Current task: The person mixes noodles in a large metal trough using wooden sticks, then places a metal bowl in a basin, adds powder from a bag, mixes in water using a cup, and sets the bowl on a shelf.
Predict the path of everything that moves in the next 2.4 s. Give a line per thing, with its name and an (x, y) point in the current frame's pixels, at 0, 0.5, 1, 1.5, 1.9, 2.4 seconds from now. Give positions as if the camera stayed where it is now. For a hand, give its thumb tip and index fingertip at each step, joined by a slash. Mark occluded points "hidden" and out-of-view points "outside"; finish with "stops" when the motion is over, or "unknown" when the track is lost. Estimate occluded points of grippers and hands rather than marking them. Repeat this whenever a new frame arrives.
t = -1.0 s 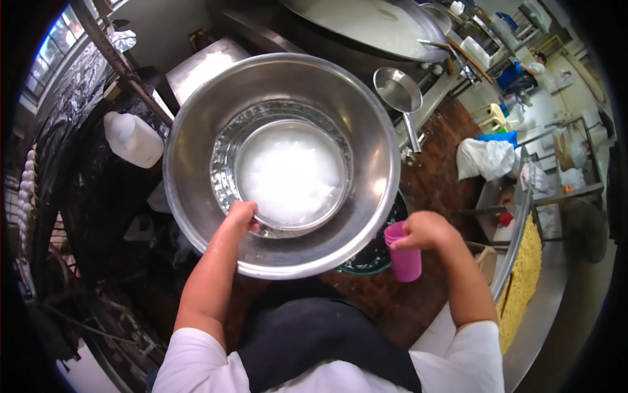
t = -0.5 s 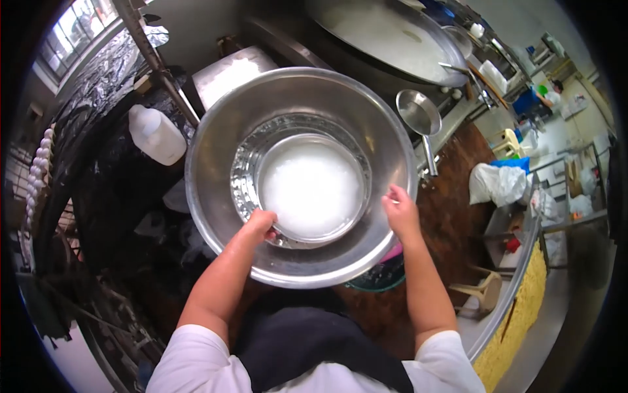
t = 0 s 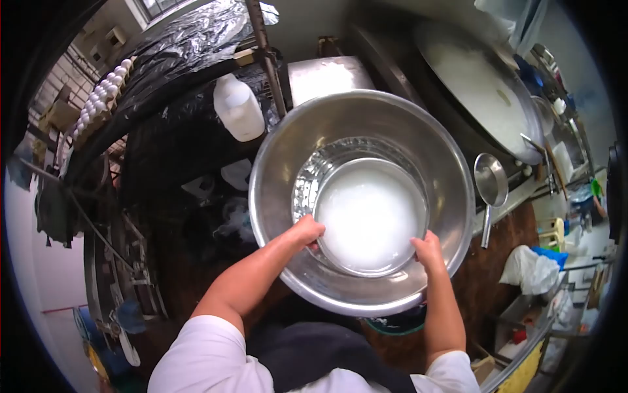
small round metal bowl: (370, 217) (303, 196) (187, 180) (154, 178) (146, 180) (143, 182)
left hand: (322, 228)/(323, 230) (243, 205)/(246, 210) (154, 194)/(161, 194) (133, 196)/(137, 193) (128, 186)/(129, 186) (123, 179)/(127, 184)
right hand: (413, 237)/(411, 233) (370, 223)/(369, 224) (224, 196)/(230, 195) (174, 171)/(176, 171) (163, 160)/(168, 162) (152, 155)/(158, 160)

